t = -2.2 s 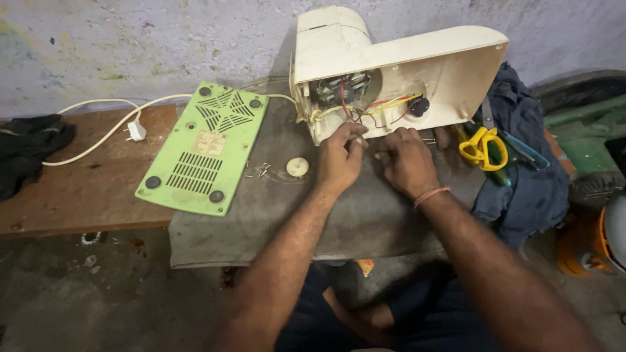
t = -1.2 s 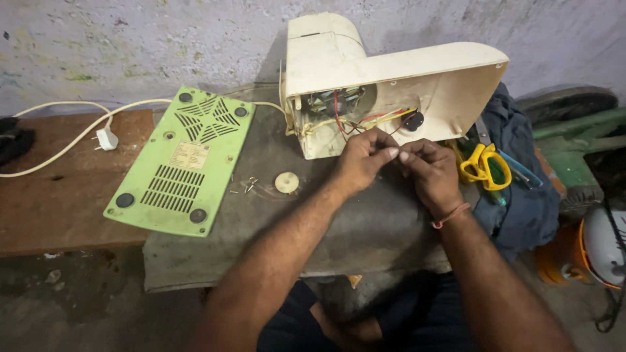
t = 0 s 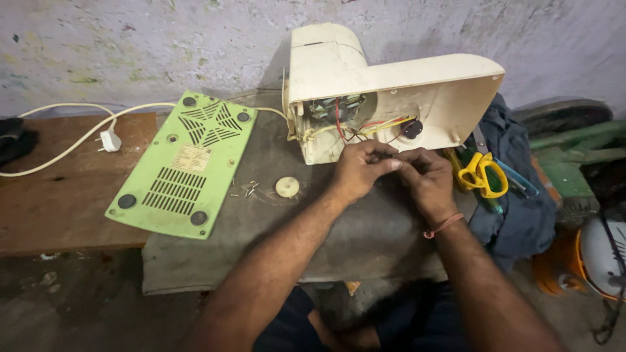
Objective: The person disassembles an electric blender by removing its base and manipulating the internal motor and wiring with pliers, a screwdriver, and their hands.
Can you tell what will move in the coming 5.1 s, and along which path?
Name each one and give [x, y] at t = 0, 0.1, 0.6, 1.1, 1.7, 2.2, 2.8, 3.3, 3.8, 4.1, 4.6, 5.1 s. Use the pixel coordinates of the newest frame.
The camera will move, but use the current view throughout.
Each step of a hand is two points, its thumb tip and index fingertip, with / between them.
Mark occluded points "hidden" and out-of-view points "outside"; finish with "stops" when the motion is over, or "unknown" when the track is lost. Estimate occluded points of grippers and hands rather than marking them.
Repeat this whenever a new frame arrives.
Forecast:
thin motor wire with connector end: [383, 156] [383, 156] [384, 153] [386, 157] [386, 159] [385, 161] [384, 161] [367, 143] [377, 153] [381, 156] [385, 156] [387, 159]
left hand: [396, 166]/[393, 155] [395, 165]/[393, 156] [389, 159]/[390, 148] [394, 165]/[386, 127] [392, 165]/[387, 118] [388, 165]/[388, 119] [386, 167]/[392, 123] [373, 154]/[378, 150] [382, 159]/[383, 153] [385, 164]/[386, 157] [385, 160]/[390, 151] [388, 162]/[391, 154]
right hand: [397, 164]/[397, 161] [397, 165]/[397, 163] [400, 162]/[402, 150] [400, 160]/[397, 158] [400, 168]/[399, 159] [395, 170]/[400, 163] [395, 168]/[399, 164] [397, 170]/[399, 161] [394, 164]/[401, 152] [398, 162]/[402, 158] [411, 157]/[411, 148] [408, 158]/[401, 160]

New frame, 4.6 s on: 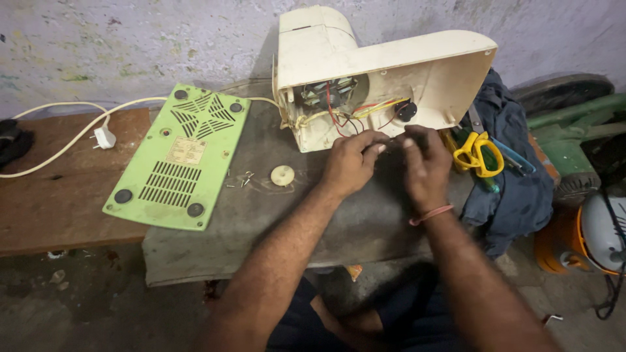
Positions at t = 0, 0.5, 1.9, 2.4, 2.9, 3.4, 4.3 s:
thin motor wire with connector end: [379, 143] [383, 145] [366, 134] [369, 140] [376, 147] stops
left hand: [380, 147]/[384, 138] [383, 148]/[386, 140] [372, 136]/[369, 131] [373, 143]/[373, 132] [379, 150]/[380, 144] [383, 151]/[382, 144] [383, 152]/[381, 145]
right hand: [406, 142]/[406, 134] [404, 144]/[397, 146] [405, 143]/[408, 136] [389, 156]/[394, 147] [405, 148]/[407, 147] [404, 148]/[402, 147] [404, 148]/[401, 147]

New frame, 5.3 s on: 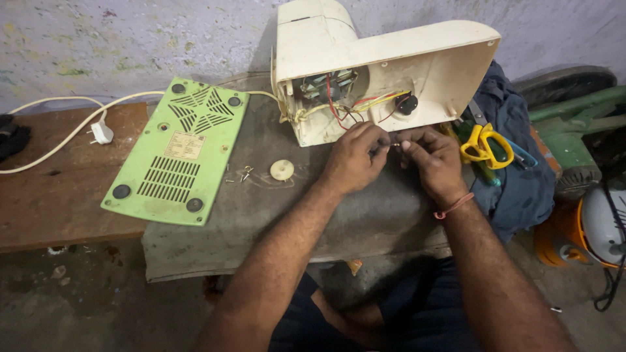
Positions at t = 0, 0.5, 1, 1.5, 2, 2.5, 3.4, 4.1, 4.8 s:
yellow-handled scissors: [484, 139] [484, 139] [484, 139] [484, 139] [484, 139] [472, 144] [506, 137] [504, 132] [514, 141]
blue-handled long-nose pliers: [518, 154] [518, 154] [518, 154] [518, 154] [518, 154] hidden hidden [513, 144] [478, 157]
thin motor wire with connector end: [384, 145] [386, 143] [385, 143] [384, 144] [383, 144] [368, 140] [363, 136] [362, 130] [362, 126]
left hand: [385, 148]/[382, 141] [387, 147]/[386, 139] [385, 145]/[382, 141] [387, 146]/[384, 142] [384, 146]/[384, 142] [375, 141]/[374, 139] [370, 140]/[369, 139] [364, 135]/[371, 130] [369, 133]/[370, 124]
right hand: [403, 145]/[400, 142] [402, 148]/[399, 141] [400, 146]/[397, 140] [401, 148]/[399, 142] [397, 150]/[397, 144] [453, 159]/[485, 130] [511, 140]/[525, 135] [523, 140]/[516, 146] [457, 195]/[450, 188]

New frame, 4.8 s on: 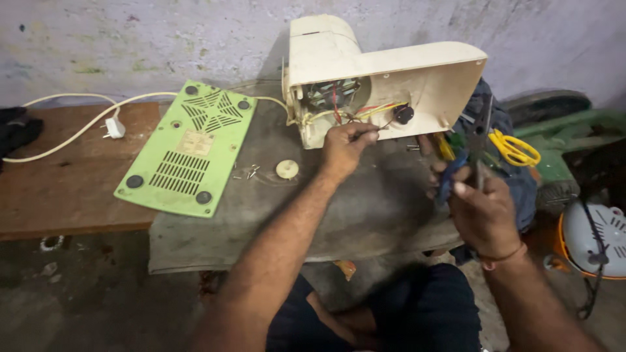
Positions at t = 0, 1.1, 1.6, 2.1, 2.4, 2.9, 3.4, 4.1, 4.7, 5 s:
blue-handled long-nose pliers: [473, 153] [397, 148] [397, 149] [397, 152] [396, 153] [402, 153] [398, 152] stops
right hand: [456, 186]/[449, 180] [400, 171]/[410, 171] [397, 171]/[411, 172] [392, 180]/[408, 161] [398, 177]/[411, 163] [399, 177]/[422, 141] [397, 175]/[406, 171] stops

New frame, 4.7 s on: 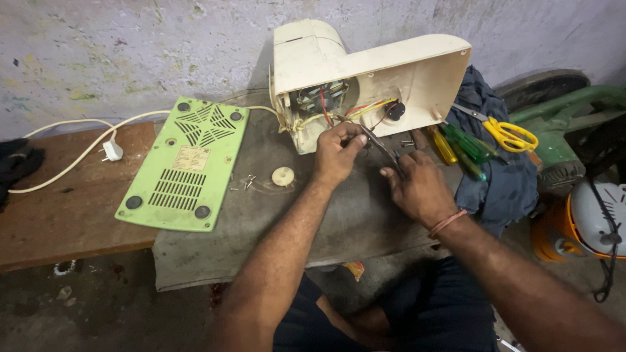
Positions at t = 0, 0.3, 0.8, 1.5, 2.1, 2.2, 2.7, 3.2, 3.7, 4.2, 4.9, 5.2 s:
right hand: [385, 172]/[400, 171] [385, 172]/[400, 171] [386, 171]/[397, 161] [382, 169]/[396, 167] [391, 170]/[393, 154] [394, 173]/[393, 154] [391, 175]/[393, 158] [391, 174]/[395, 162] [392, 173]/[395, 162] [394, 171]/[396, 161] [395, 182]/[396, 161] [397, 181]/[398, 162]

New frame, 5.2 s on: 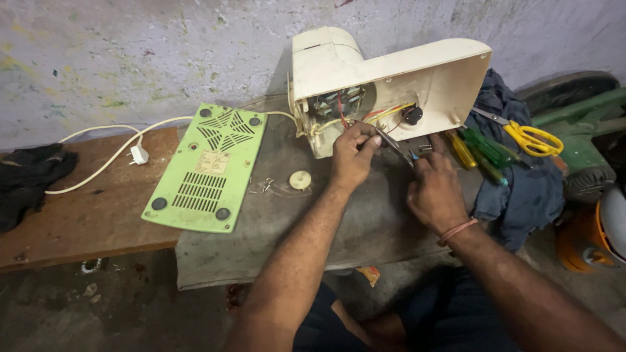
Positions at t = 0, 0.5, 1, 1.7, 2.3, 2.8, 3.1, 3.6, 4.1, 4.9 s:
blue-handled long-nose pliers: [400, 151] [401, 153] [404, 155] [405, 155] [513, 132] [517, 148] [519, 157] stops
thin motor wire with connector end: [370, 133] [370, 134] [372, 136] [368, 134] [369, 138] [350, 139] [360, 140] [353, 142] stops
left hand: [378, 139]/[377, 136] [379, 140]/[378, 135] [379, 143]/[378, 137] [378, 141]/[376, 136] [375, 140]/[378, 134] [339, 146]/[341, 140] [325, 142]/[326, 144] [339, 151]/[346, 143] [347, 153]/[348, 140] [346, 147]/[347, 148]
right hand: [415, 185]/[416, 165] [409, 184]/[425, 154] [412, 177]/[422, 162] [409, 175]/[425, 148] [496, 158]/[518, 156] [471, 150]/[490, 143] [399, 171]/[407, 167] [392, 172]/[397, 165] stops

